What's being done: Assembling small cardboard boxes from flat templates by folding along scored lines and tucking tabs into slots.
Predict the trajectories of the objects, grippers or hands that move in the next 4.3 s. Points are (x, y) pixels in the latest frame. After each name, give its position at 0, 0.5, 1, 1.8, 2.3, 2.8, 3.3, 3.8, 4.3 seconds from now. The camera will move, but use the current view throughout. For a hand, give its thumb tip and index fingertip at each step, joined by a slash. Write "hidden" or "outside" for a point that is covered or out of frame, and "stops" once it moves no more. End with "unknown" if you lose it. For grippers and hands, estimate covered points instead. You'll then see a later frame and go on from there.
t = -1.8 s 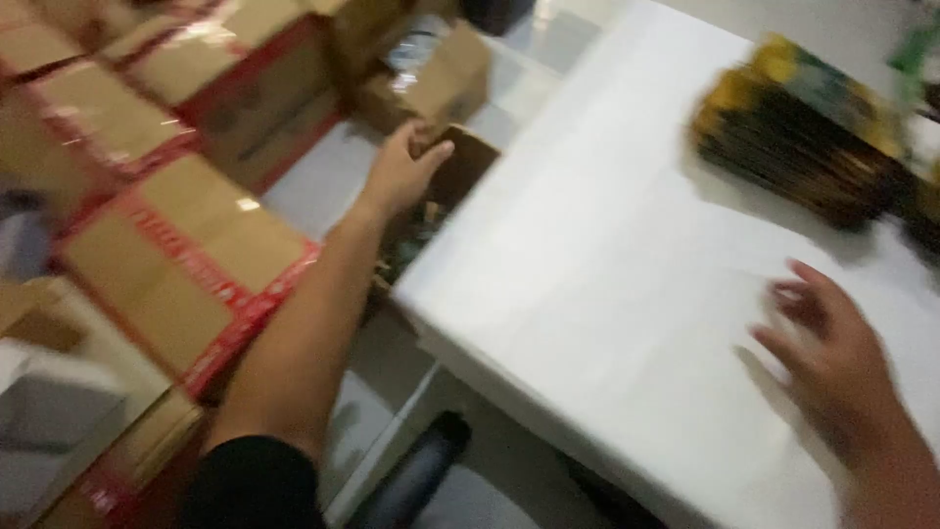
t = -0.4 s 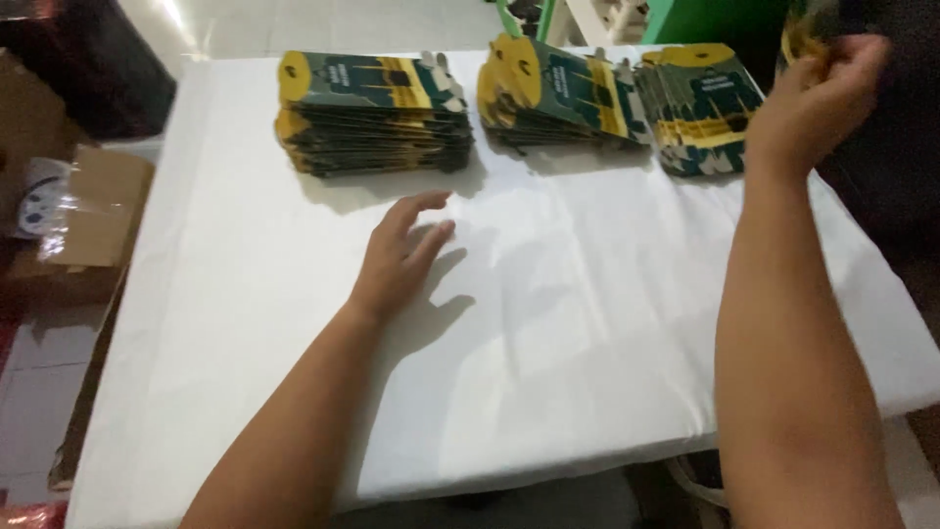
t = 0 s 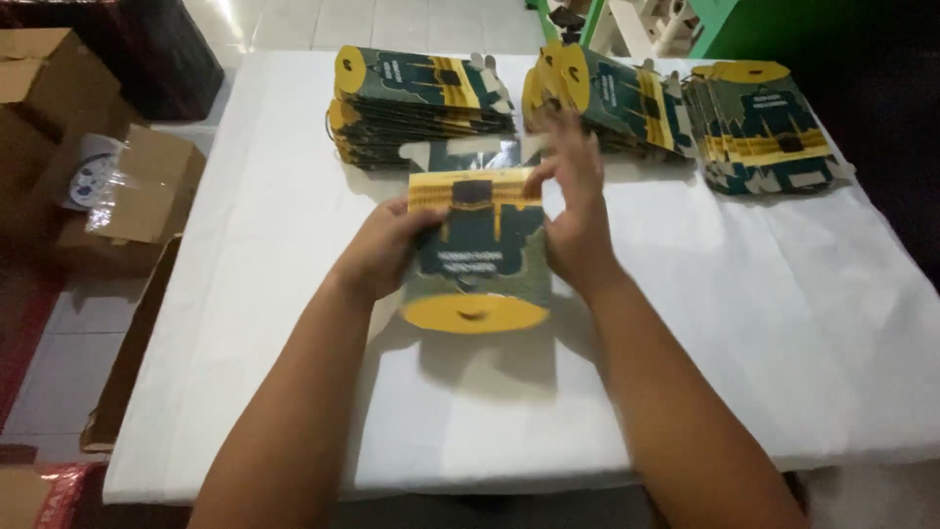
green and yellow cardboard box template: (476, 235) (485, 196) (483, 199) (486, 223) (495, 234) (488, 227) (506, 216) stops
left hand: (451, 211)/(462, 210) (477, 221)/(451, 183) (516, 291)/(454, 144) (487, 258)/(430, 211) (459, 241)/(473, 220) (437, 217)/(454, 206) (520, 288)/(513, 234) (494, 260)/(477, 211) (495, 257)/(494, 248)
right hand: (497, 195)/(533, 126) (530, 214)/(516, 184) (517, 287)/(497, 148) (508, 241)/(504, 199) (508, 233)/(490, 228) (539, 256)/(516, 222) (514, 287)/(506, 229) (503, 260)/(513, 238) (500, 252)/(498, 252)

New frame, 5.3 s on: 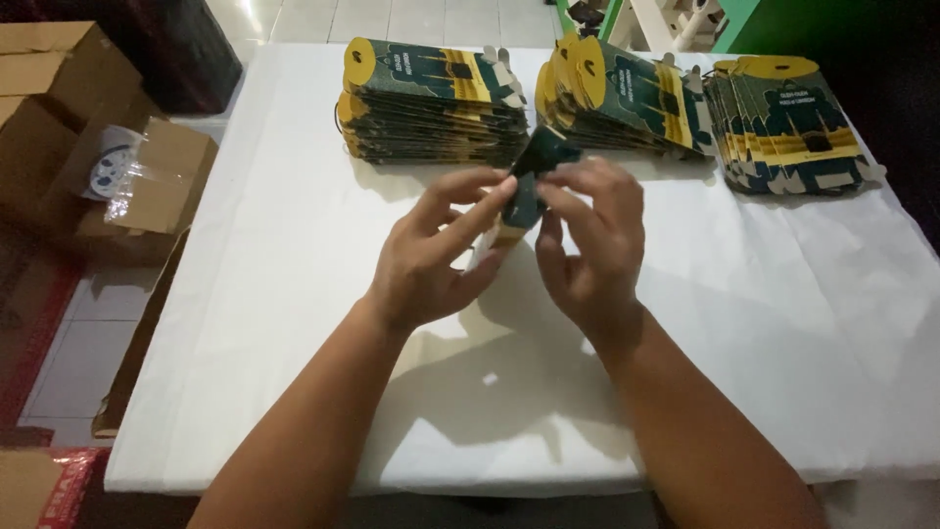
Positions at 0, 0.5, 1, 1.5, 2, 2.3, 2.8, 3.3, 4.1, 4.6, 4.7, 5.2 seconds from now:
green and yellow cardboard box template: (523, 194) (508, 200) (499, 195) (493, 188) (516, 196) (515, 220) (512, 219) (516, 218) (517, 213) (513, 209) (508, 206) (496, 209)
left hand: (509, 240)/(516, 183) (506, 249)/(515, 230) (501, 253)/(499, 246) (498, 251)/(475, 232) (491, 232)/(458, 212) (493, 241)/(482, 224) (502, 251)/(467, 249) (502, 242)/(471, 245) (503, 241)/(471, 238) (499, 232)/(478, 215) (480, 226)/(487, 200) (499, 230)/(501, 198)
right hand: (542, 213)/(537, 196) (514, 253)/(529, 228) (505, 245)/(511, 248) (509, 264)/(503, 238) (611, 180)/(607, 173) (533, 218)/(528, 218) (518, 213)/(528, 218) (523, 207)/(532, 206) (520, 223)/(534, 231) (560, 238)/(518, 204) (577, 242)/(521, 180) (530, 233)/(510, 191)

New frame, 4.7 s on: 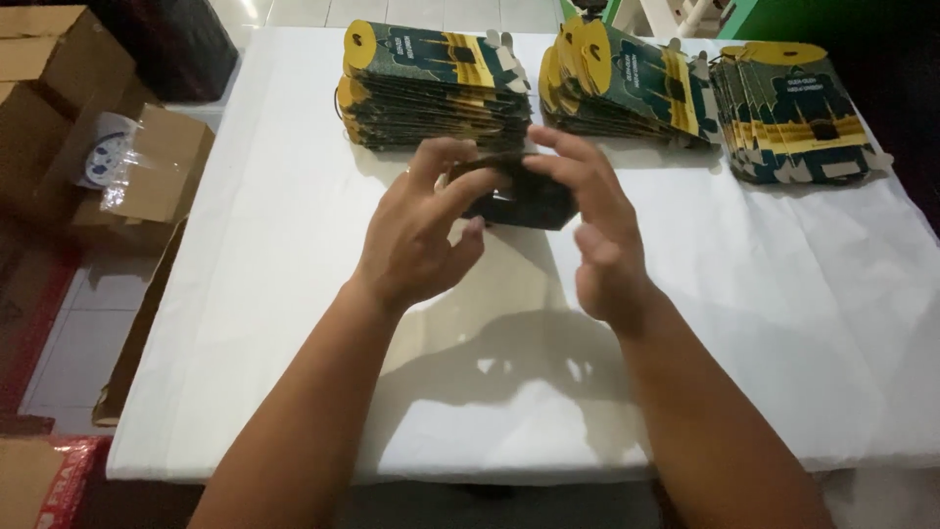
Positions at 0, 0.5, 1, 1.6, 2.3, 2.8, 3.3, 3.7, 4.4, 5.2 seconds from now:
green and yellow cardboard box template: (514, 194) (502, 197) (501, 198) (501, 163) (493, 182) (528, 224) (496, 189) (517, 200) (510, 190) (509, 205)
left hand: (484, 215)/(493, 189) (504, 219)/(506, 187) (515, 228)/(513, 207) (478, 202)/(465, 152) (469, 238)/(449, 131) (533, 280)/(522, 213) (514, 236)/(478, 184) (521, 248)/(502, 198) (540, 250)/(492, 190) (527, 277)/(496, 203)
right hand: (586, 231)/(528, 167) (536, 222)/(516, 178) (525, 209)/(514, 175) (537, 202)/(552, 158) (500, 259)/(531, 189) (581, 204)/(555, 172) (525, 234)/(523, 164) (538, 207)/(553, 179) (490, 276)/(564, 146) (505, 249)/(543, 199)

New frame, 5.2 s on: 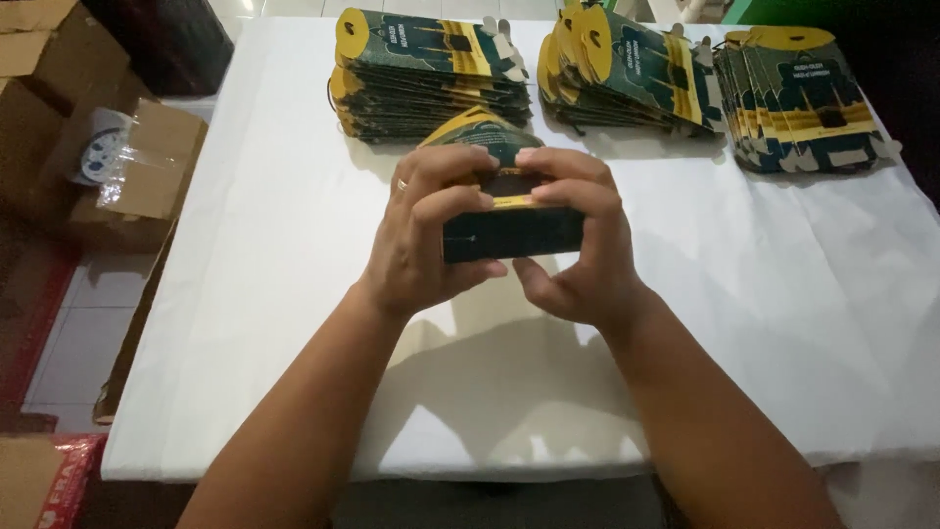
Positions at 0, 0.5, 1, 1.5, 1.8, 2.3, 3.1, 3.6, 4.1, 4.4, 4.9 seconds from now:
green and yellow cardboard box template: (502, 198) (518, 193) (522, 97) (500, 175) (491, 178) (470, 173) (482, 182) (486, 197) (487, 191) (489, 191) (493, 200)
left hand: (521, 272)/(488, 196) (527, 255)/(499, 184) (462, 170)/(432, 138) (513, 239)/(468, 116) (519, 243)/(477, 136) (499, 219)/(441, 119) (525, 243)/(426, 107) (479, 199)/(478, 169) (469, 190)/(463, 161) (467, 190)/(464, 155) (465, 178)/(458, 172)
right hand: (499, 243)/(537, 192) (519, 247)/(551, 188) (574, 153)/(620, 107) (516, 195)/(537, 140) (532, 214)/(520, 140) (565, 162)/(565, 164) (531, 188)/(521, 173) (507, 207)/(504, 170) (532, 191)/(538, 147) (532, 191)/(540, 139) (523, 195)/(544, 162)

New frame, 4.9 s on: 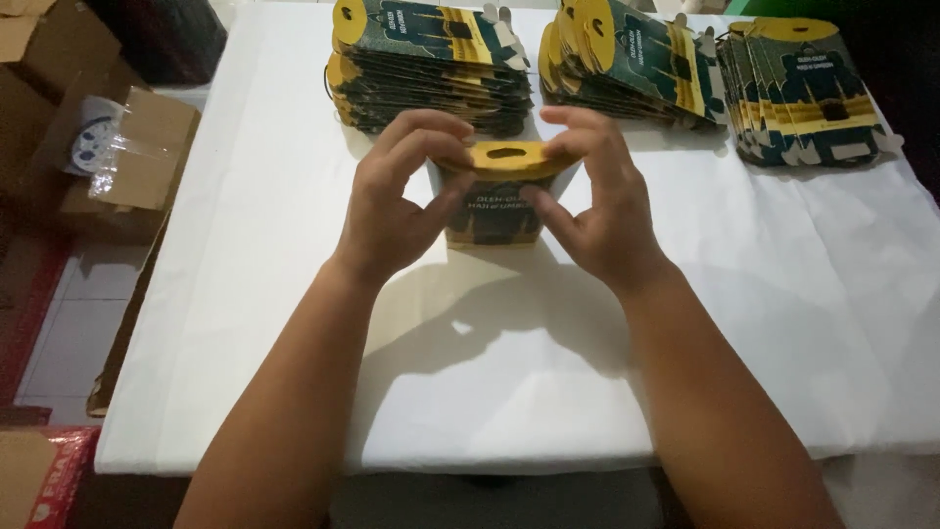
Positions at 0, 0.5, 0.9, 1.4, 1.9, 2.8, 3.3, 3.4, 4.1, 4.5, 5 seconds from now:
green and yellow cardboard box template: (496, 191) (497, 193) (499, 192) (498, 186) (373, 81) hidden hidden hidden hidden hidden hidden
green and yellow cardboard box template: (818, 88) (818, 88) (818, 88) (818, 88) (818, 88) (818, 88) (818, 88) (839, 79) (846, 78) (716, 24) (441, 129)
left hand: (468, 169)/(462, 162) (471, 182)/(484, 160) (480, 180)/(492, 158) (494, 184)/(491, 147) (357, 138)/(320, 88) (258, 151)/(234, 113) (514, 248)/(513, 212) (518, 248)/(515, 211) (515, 242)/(514, 210) (465, 175)/(489, 173) (437, 150)/(438, 123)
right hand: (527, 186)/(549, 153) (507, 192)/(539, 176) (502, 201)/(513, 148) (527, 193)/(551, 142) (514, 218)/(564, 109) (486, 230)/(482, 207) (748, 113)/(776, 98) (785, 127)/(823, 95) (852, 128)/(865, 120) (759, 78)/(763, 15) (562, 156)/(512, 145)

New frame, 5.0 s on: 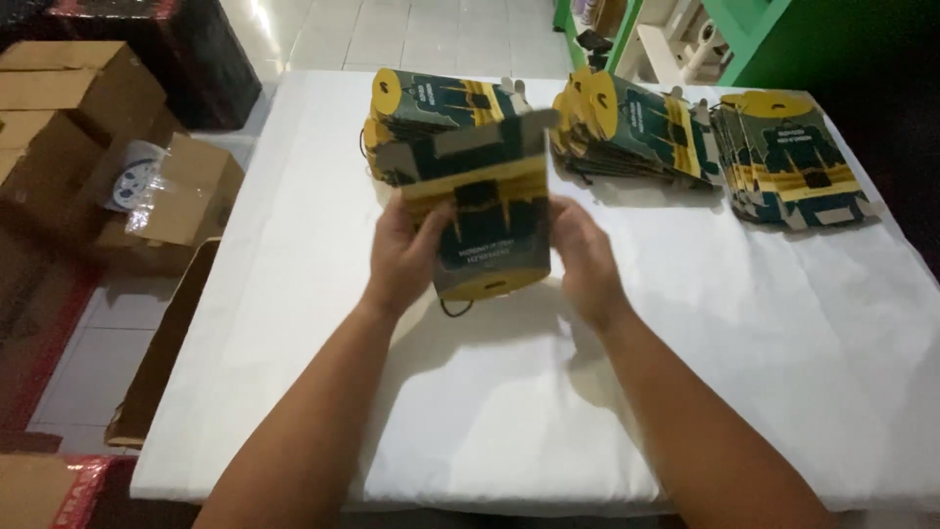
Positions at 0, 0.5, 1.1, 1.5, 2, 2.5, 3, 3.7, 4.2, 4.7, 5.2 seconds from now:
green and yellow cardboard box template: (476, 210) (486, 216) (520, 243) (528, 260) (525, 266) (531, 265) (525, 252) (528, 248) (527, 246) (533, 241) (558, 226)
left hand: (460, 208)/(461, 185) (506, 284)/(436, 156) (544, 314)/(475, 169) (497, 284)/(501, 254) (487, 275)/(499, 257) (483, 269)/(498, 255) (487, 244)/(498, 232) (512, 278)/(503, 241) (508, 276)/(506, 271) (487, 296)/(470, 189) (507, 270)/(525, 248)
right hand: (569, 215)/(525, 203) (500, 267)/(512, 198) (533, 265)/(541, 233) (535, 279)/(538, 246) (558, 266)/(549, 256) (566, 266)/(549, 256) (516, 302)/(567, 268) (525, 271)/(526, 249) (514, 280)/(506, 273) (516, 335)/(559, 263) (579, 239)/(565, 200)

